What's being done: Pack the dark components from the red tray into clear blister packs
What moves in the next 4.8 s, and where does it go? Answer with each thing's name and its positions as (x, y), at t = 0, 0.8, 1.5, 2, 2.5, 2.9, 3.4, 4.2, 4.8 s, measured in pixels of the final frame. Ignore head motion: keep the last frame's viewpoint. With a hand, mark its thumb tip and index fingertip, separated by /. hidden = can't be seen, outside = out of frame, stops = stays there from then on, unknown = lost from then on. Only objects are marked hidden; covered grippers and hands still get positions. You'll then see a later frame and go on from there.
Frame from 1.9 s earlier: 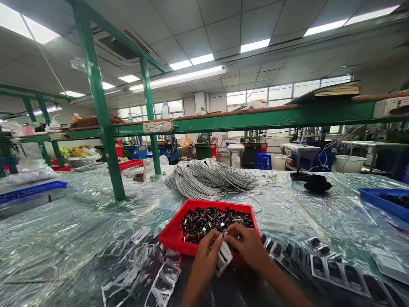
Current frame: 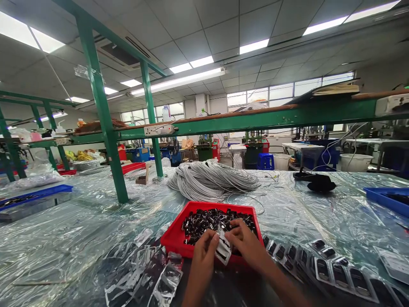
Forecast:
clear blister pack with white card: (222, 247) (223, 260) (224, 252) (224, 250) (224, 248) (227, 242) (231, 234) (230, 221) (228, 219)
left hand: (221, 236)/(220, 245) (224, 242)/(224, 254) (222, 236)/(222, 248) (220, 237)/(221, 248) (221, 236)/(223, 246) (207, 228)/(208, 233) (231, 233)/(234, 236) (225, 223)/(230, 227) (221, 226)/(222, 231)
right hand: (227, 233)/(229, 227) (226, 247)/(232, 253) (228, 241)/(223, 239) (228, 242)/(228, 246) (228, 238)/(222, 240) (230, 232)/(224, 225) (235, 236)/(232, 233) (238, 223)/(233, 222) (233, 221)/(232, 228)

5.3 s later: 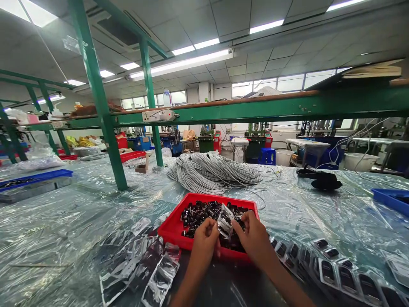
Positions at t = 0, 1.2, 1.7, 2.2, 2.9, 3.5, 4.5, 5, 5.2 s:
clear blister pack with white card: (225, 222) (155, 249) (150, 267) stops
clear blister pack with pink-edged card: hidden hidden outside outside outside (234, 294) outside outside outside
thin wooden stick: hidden outside outside outside outside outside outside (243, 266) (244, 269)
left hand: (222, 224)/(219, 234) (140, 254)/(133, 253) unknown
right hand: (230, 223)/(239, 226) (301, 270)/(288, 246) outside/(256, 303) outside outside outside outside (231, 261)/(232, 287) (226, 266)/(229, 295)

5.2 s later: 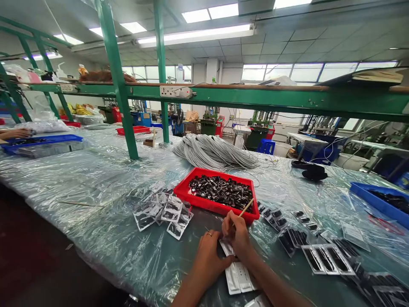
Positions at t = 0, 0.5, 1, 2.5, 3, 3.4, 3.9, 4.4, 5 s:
clear blister pack with pink-edged card: (228, 246) (229, 245) (232, 241) (226, 227) stops
clear blister pack with white card: (240, 277) (240, 277) (240, 277) (240, 277) (231, 267) (229, 269) (234, 262) (238, 257) (236, 254)
thin wooden stick: (242, 213) (247, 214) (246, 213) (254, 210) (248, 230) (241, 231) (253, 226) (259, 221) (253, 226)
left hand: (230, 256)/(225, 242) (229, 256)/(223, 241) (232, 251)/(227, 239) (221, 239)/(217, 222) (235, 280)/(228, 257) (235, 275)/(226, 257) (236, 272)/(231, 254) (239, 274)/(230, 251) (238, 260)/(233, 242)
right hand: (229, 211)/(229, 228) (235, 210)/(239, 228) (233, 209)/(236, 227) (240, 207)/(244, 225) (232, 225)/(234, 246) (228, 234)/(236, 254) (238, 220)/(240, 240) (244, 217)/(249, 235) (239, 224)/(246, 244)

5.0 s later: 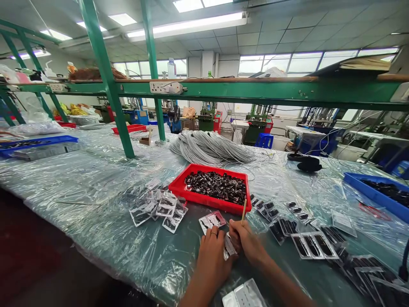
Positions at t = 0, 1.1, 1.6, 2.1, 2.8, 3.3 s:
clear blister pack with white card: (229, 245) (219, 231) stops
clear blister pack with white card: (243, 296) (234, 269) (235, 264) (233, 263) (237, 262) (240, 263)
thin wooden stick: (243, 218) (244, 233) (257, 221) (256, 220) (255, 219) (251, 214)
left hand: (231, 250)/(226, 234) (233, 275)/(227, 251) (237, 279)/(227, 248) (236, 272)/(229, 251) (236, 274)/(228, 254) (235, 276)/(226, 251)
right hand: (229, 216)/(237, 235) (228, 228)/(231, 252) (242, 220)/(246, 239) unknown

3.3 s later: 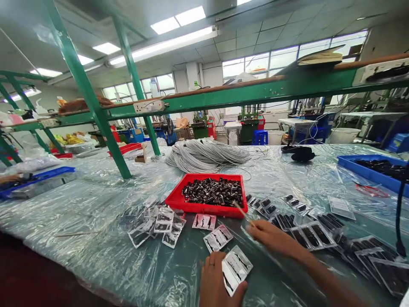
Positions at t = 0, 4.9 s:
clear blister pack with white card: (235, 269) (206, 192)
right hand: (248, 232)/(259, 242) (208, 193)/(203, 186)

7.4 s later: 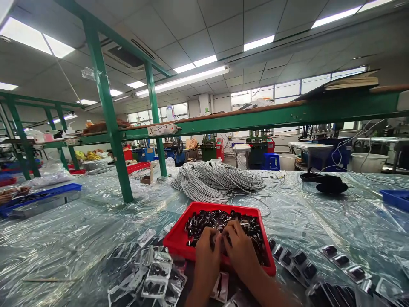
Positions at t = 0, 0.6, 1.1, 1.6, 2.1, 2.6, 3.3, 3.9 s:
clear blister pack with pink-edged card: (219, 286) (219, 286) (219, 286) (219, 286) (219, 286) (219, 286) (211, 234) (222, 239)
clear blister pack with white card: (219, 239) (211, 226) (218, 228) (217, 237) (214, 234) (176, 229) (182, 230) (182, 230)
left hand: (220, 232)/(220, 237) (209, 224)/(210, 228) (214, 229)/(216, 239) (220, 238)/(218, 250) (213, 230)/(211, 242) (180, 225)/(180, 221) (209, 229)/(211, 237) (220, 232)/(223, 234)
right hand: (227, 233)/(224, 234) (232, 224)/(232, 218) (223, 229)/(223, 240) (218, 245)/(227, 252) (220, 239)/(220, 236) (227, 233)/(223, 230) (217, 244)/(208, 241) (223, 227)/(224, 228)

